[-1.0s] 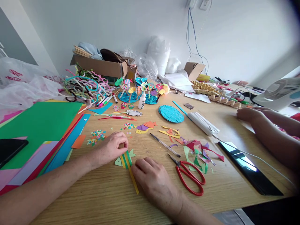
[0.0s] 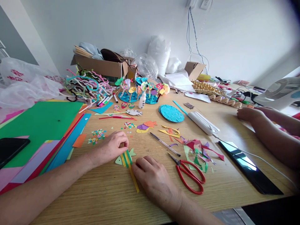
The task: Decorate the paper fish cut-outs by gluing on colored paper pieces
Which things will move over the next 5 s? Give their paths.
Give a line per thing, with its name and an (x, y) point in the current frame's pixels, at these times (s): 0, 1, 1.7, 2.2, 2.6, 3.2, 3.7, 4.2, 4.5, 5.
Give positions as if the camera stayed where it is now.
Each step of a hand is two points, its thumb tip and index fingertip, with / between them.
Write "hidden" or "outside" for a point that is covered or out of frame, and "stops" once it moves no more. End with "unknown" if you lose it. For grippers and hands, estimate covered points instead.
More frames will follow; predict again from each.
left hand: (125, 146)/(125, 150) (125, 146)/(125, 149) (125, 146)/(125, 149) (125, 146)/(125, 150) (124, 146)/(125, 150) (124, 178)/(135, 176) (126, 184)/(137, 179) (124, 188)/(137, 178) (126, 190)/(137, 177) (125, 190)/(137, 178)
right hand: (136, 173)/(134, 173) (136, 172)/(134, 173) (136, 172)/(135, 174) (135, 178)/(134, 178) (136, 181)/(134, 182) (141, 155)/(132, 158) (133, 155)/(127, 158) (132, 149)/(127, 152) stops

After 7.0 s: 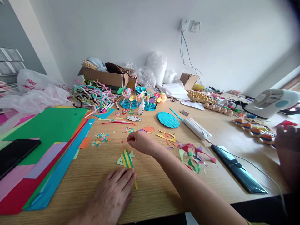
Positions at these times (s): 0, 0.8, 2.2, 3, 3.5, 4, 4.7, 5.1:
green paper fish with yellow and green stripes: (127, 159) (126, 159) (129, 145) (152, 112) (147, 112) stops
white glue bottle: (142, 107) (142, 107) (142, 107) (142, 107) (142, 107) (143, 107) (157, 116) (157, 115)
left hand: (129, 188)/(138, 177) (113, 158)/(119, 156) (120, 134)/(125, 136) (127, 140)/(131, 149) unknown
right hand: (132, 142)/(127, 143) (136, 151)/(133, 152) (137, 142)/(132, 142) (153, 109)/(154, 110) (149, 108)/(150, 107) (141, 104)/(143, 105) (157, 116)/(158, 114) (128, 149)/(127, 149)

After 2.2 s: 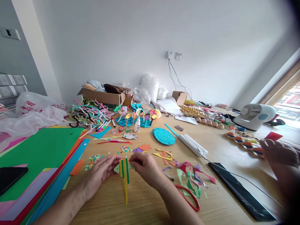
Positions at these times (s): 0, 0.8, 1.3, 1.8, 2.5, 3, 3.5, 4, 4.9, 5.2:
green paper fish with yellow and green stripes: (124, 168) (147, 129) (143, 129) (142, 131) (142, 131) (142, 131) (142, 131) hidden hidden (139, 128)
white glue bottle: (137, 124) (137, 124) (137, 124) (139, 124) (153, 133) stops
left hand: (115, 156)/(121, 158) (123, 162)/(127, 172) unknown
right hand: (133, 164)/(128, 165) (149, 127)/(150, 127) (145, 125)/(146, 124) (137, 121)/(138, 122) (153, 134)/(154, 131) (124, 173)/(122, 173) (234, 135)/(232, 134) (245, 140)/(247, 137) (251, 140)/(244, 139) (259, 132)/(246, 139)

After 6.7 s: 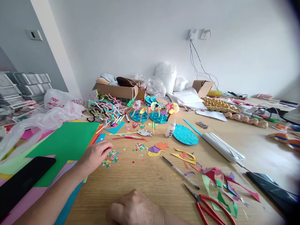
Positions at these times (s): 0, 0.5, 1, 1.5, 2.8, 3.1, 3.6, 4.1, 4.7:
orange paper fish: (161, 146) (161, 146) (161, 146) (161, 146) (158, 144) (163, 138) (131, 186) (132, 189) (138, 187)
left hand: (110, 148)/(111, 151) (117, 158)/(119, 162) (118, 159)/(120, 163) (120, 162)/(123, 168) (121, 163)/(123, 168) (121, 159)/(122, 163) (136, 175)/(140, 176) (131, 186)/(131, 181) (128, 190)/(137, 193)
right hand: outside/(111, 222) (114, 223)/outside (115, 210)/(119, 210) (167, 149)/(163, 146) (160, 148)/(159, 146) (164, 138)/(163, 139) (135, 191)/(138, 194) (148, 185)/(143, 174) (145, 183)/(139, 184)

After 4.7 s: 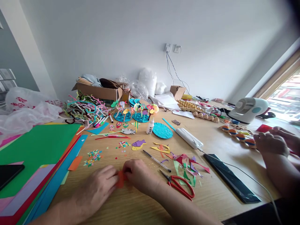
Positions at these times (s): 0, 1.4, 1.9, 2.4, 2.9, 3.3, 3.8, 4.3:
white glue bottle: (150, 127) (141, 147) (131, 176) (142, 180) (157, 178) (146, 156) (134, 154) (133, 156)
left hand: (111, 182)/(120, 184) (107, 167)/(112, 153) (132, 184)/(137, 169) (137, 174)/(139, 167) (131, 183)/(137, 185) (95, 185)/(110, 187) (105, 178)/(115, 186) (105, 180)/(118, 186)
right hand: (127, 174)/(122, 176) (138, 152)/(139, 147) (127, 194)/(127, 175) (138, 198)/(150, 177) (148, 185)/(158, 168) (145, 159)/(146, 152) (132, 153)/(134, 154) (128, 161)/(131, 153)

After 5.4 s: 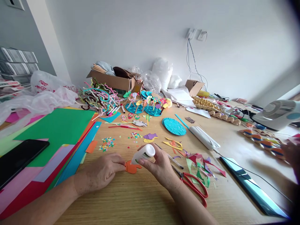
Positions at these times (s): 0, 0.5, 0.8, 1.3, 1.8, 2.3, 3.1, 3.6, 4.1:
white glue bottle: (143, 154) (141, 156) (141, 157) (140, 158) (140, 157) (140, 156) (138, 156) (138, 156) (139, 158)
right hand: (137, 159)/(141, 154) (135, 161)/(141, 159) (134, 162)/(141, 160) (133, 162)/(139, 161) (133, 162)/(139, 161) (133, 162)/(140, 160) (132, 159)/(139, 159) (131, 160)/(139, 160) (131, 165)/(139, 162)

